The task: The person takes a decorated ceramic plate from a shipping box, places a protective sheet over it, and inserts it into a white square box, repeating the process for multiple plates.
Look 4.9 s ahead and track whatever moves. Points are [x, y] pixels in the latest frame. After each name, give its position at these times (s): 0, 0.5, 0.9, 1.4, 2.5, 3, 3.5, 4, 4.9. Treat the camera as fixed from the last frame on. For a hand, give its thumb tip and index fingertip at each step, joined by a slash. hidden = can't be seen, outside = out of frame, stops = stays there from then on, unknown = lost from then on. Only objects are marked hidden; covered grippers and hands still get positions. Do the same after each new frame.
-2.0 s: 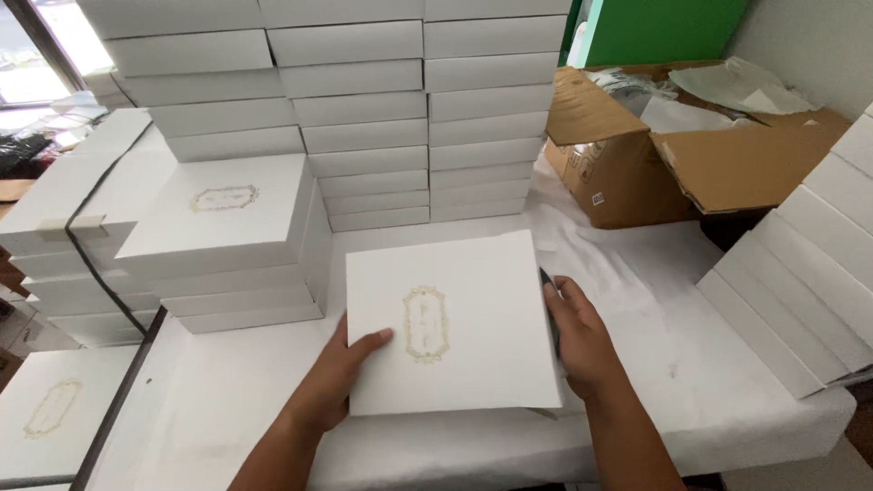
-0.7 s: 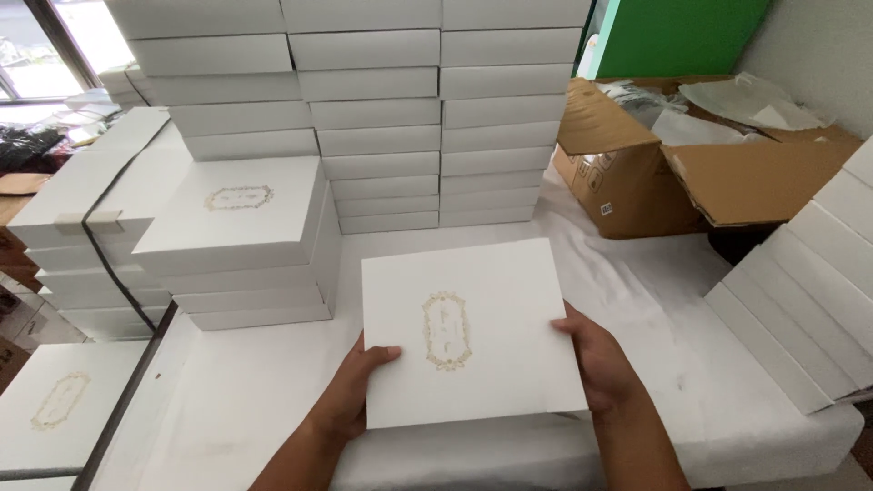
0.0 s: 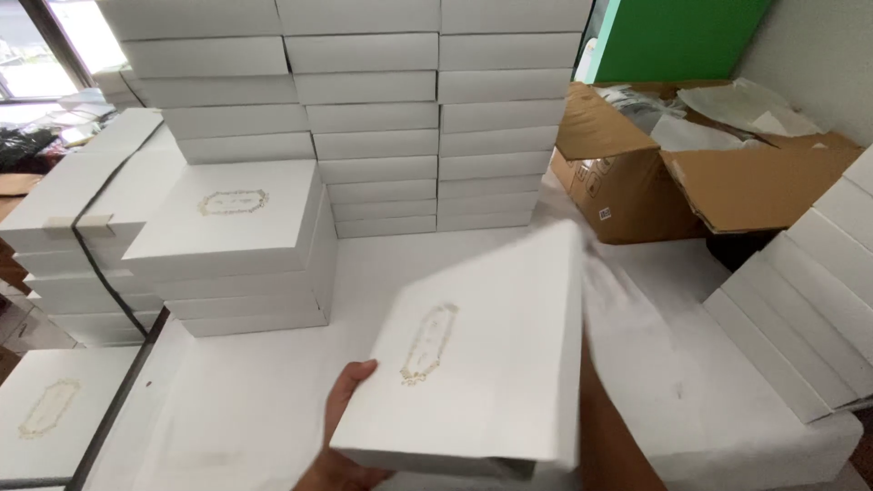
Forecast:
white square box with gold emblem: [467, 357] [479, 284] [440, 289] [443, 287] [443, 285] [441, 296] [436, 296] [441, 303] [441, 288]
left hand: [380, 366]/[424, 356] [360, 296]/[388, 285] [389, 304]/[328, 249] [383, 306]/[343, 255] [376, 309]/[380, 287] [376, 305]/[365, 265] [355, 294]/[375, 280] [384, 328]/[375, 294] [395, 305]/[380, 272]
right hand: [607, 349]/[575, 265] [497, 334]/[514, 281] [457, 331]/[491, 288] [473, 314]/[553, 249] [527, 284]/[511, 279] [527, 283]/[521, 276] [526, 288]/[502, 275] [524, 300]/[505, 276] [533, 279]/[517, 264]

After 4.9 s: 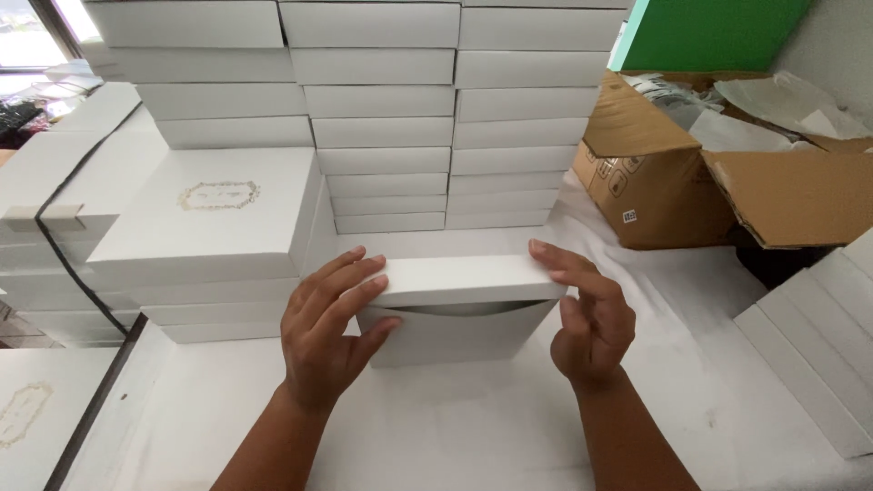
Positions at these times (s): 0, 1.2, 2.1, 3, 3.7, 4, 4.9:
white square box with gold emblem: [458, 303] [457, 301] [450, 303] [452, 299] [464, 327] [468, 404] [470, 394]
left hand: [403, 320]/[387, 281] [403, 324]/[391, 285] [395, 309]/[399, 299] [366, 300]/[370, 307] [417, 363]/[406, 305] [412, 421]/[427, 398] [409, 475]/[402, 407]
right hand: [569, 297]/[548, 277] [515, 302]/[546, 287] [508, 297]/[505, 301] [413, 293]/[413, 309] [609, 335]/[537, 377] [600, 371]/[531, 392] [549, 442]/[534, 383]

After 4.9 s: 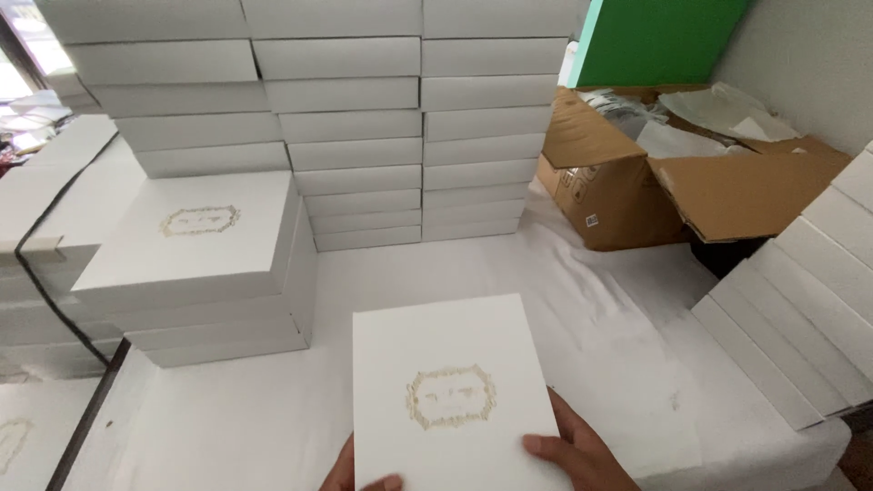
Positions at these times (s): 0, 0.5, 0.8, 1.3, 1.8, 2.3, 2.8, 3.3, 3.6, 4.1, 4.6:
white square box with gold emblem: [453, 398] [283, 260] [171, 236] [164, 222] [181, 212] [181, 213] [207, 206] stops
white square box with gold emblem: [20, 439] [20, 439] [20, 439] [20, 439] [20, 439] [20, 439] [20, 439] [20, 439] [20, 439] [21, 441] outside
left hand: [398, 479]/[389, 416] [169, 327]/[116, 266] [128, 301]/[51, 233] [133, 275]/[38, 223] [152, 269]/[74, 226] [117, 271]/[78, 229] [77, 272]/[126, 299] [96, 270]/[143, 278] [0, 366]/outside outside outside
right hand: [527, 438]/[513, 385] [371, 293]/[366, 228] [207, 231]/[250, 203] [204, 298]/[224, 193] [249, 259]/[237, 222] [227, 277]/[241, 222] [237, 284]/[272, 204] [244, 295]/[265, 215] [338, 395]/[316, 331] [367, 370]/[362, 309] [354, 378]/[347, 323]

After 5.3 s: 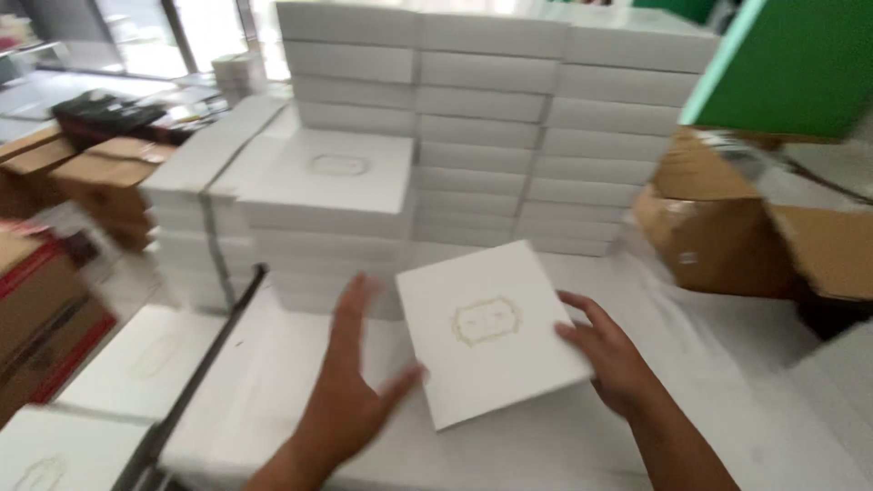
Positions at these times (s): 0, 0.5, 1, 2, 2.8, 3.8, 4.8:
white square box with gold emblem: [488, 327] [480, 282] [470, 282] stops
left hand: [419, 369]/[366, 285] [499, 337]/[516, 295] [480, 348]/[499, 304] [487, 323]/[495, 303] [484, 323]/[492, 304] [482, 335]/[488, 312] [476, 334]/[489, 314]
right hand: [559, 324]/[553, 299] [540, 296]/[532, 285] [714, 154]/[703, 169] [738, 169]/[733, 159] [745, 149]/[733, 151] [738, 164]/[728, 155] [745, 157]/[717, 150]

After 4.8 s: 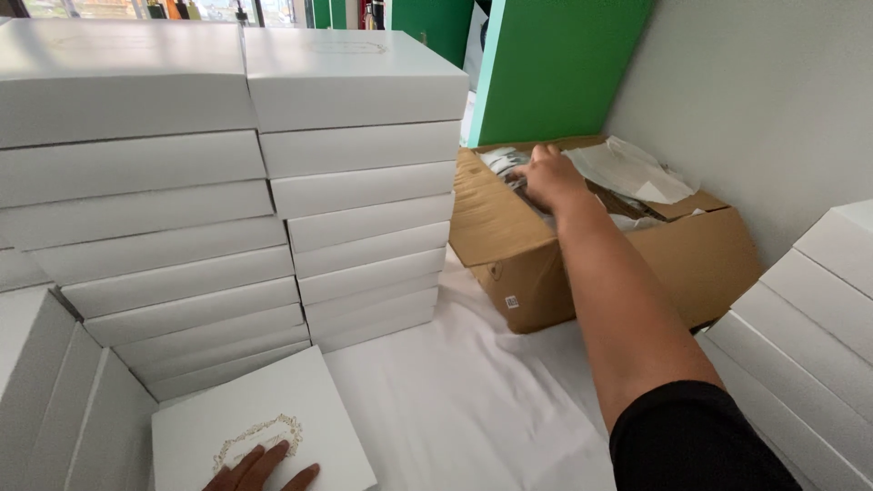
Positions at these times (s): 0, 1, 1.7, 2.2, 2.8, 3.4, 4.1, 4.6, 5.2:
blue floral ceramic plate: hidden hidden [532, 181] [547, 190] [634, 101] outside outside outside [424, 441]
blue floral ceramic plate: hidden hidden hidden hidden [615, 109] outside outside outside outside
translucent white protective sheet: hidden hidden hidden hidden [600, 161] hidden hidden hidden outside
left hand: outside/[315, 462] outside/[312, 459] [304, 490]/[314, 456] outside/[315, 458] outside/[317, 461] outside/[294, 478] outside outside outside
right hand: [536, 180]/[511, 174] [540, 210]/[546, 209] [534, 201]/[550, 205] [576, 206]/[574, 204] [666, 113]/[683, 96] [532, 471]/[520, 444] outside outside/[432, 451] [487, 370]/[473, 342]

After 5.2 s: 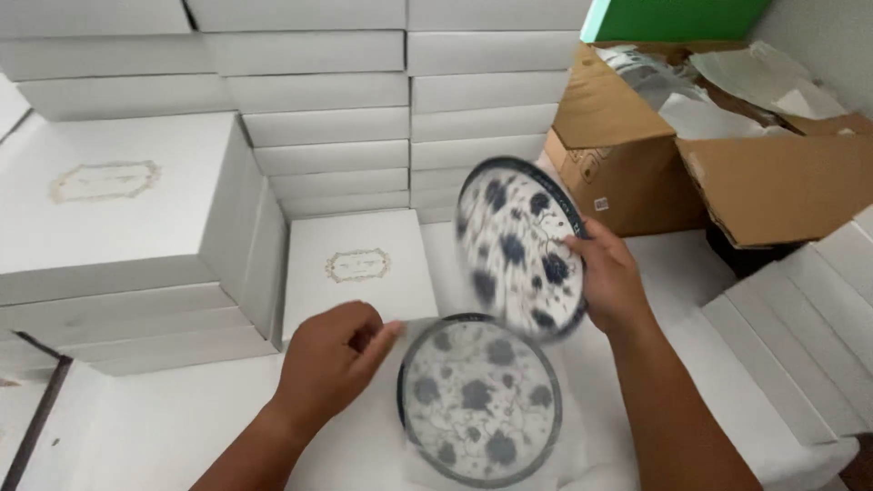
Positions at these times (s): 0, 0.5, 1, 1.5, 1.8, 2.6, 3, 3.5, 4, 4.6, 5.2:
blue floral ceramic plate: [520, 248] [519, 260] [513, 273] [513, 273] [513, 273] [513, 273] [513, 273] [513, 273] [513, 273] [513, 273] [522, 267]
translucent white protective sheet: [484, 402] [484, 399] [479, 387] [459, 299] [469, 346] [483, 391] [479, 419] stops
left hand: [392, 326]/[368, 351] [417, 347]/[407, 338] [405, 321]/[405, 328] [403, 337]/[392, 347] [409, 409]/[395, 412] [415, 363]/[374, 384] [408, 417]/[359, 430] [387, 400]/[356, 409] [455, 432]/[463, 373] outside/[456, 353] outside/[460, 347]
right hand: [567, 241]/[557, 219] [572, 256]/[560, 261] [545, 264]/[549, 228] [546, 310]/[568, 307] [548, 393]/[572, 389] [556, 368]/[548, 374] [545, 377]/[536, 395] [546, 374]/[553, 386] [524, 457]/[515, 397] outside/[528, 372] [576, 280]/[577, 279]

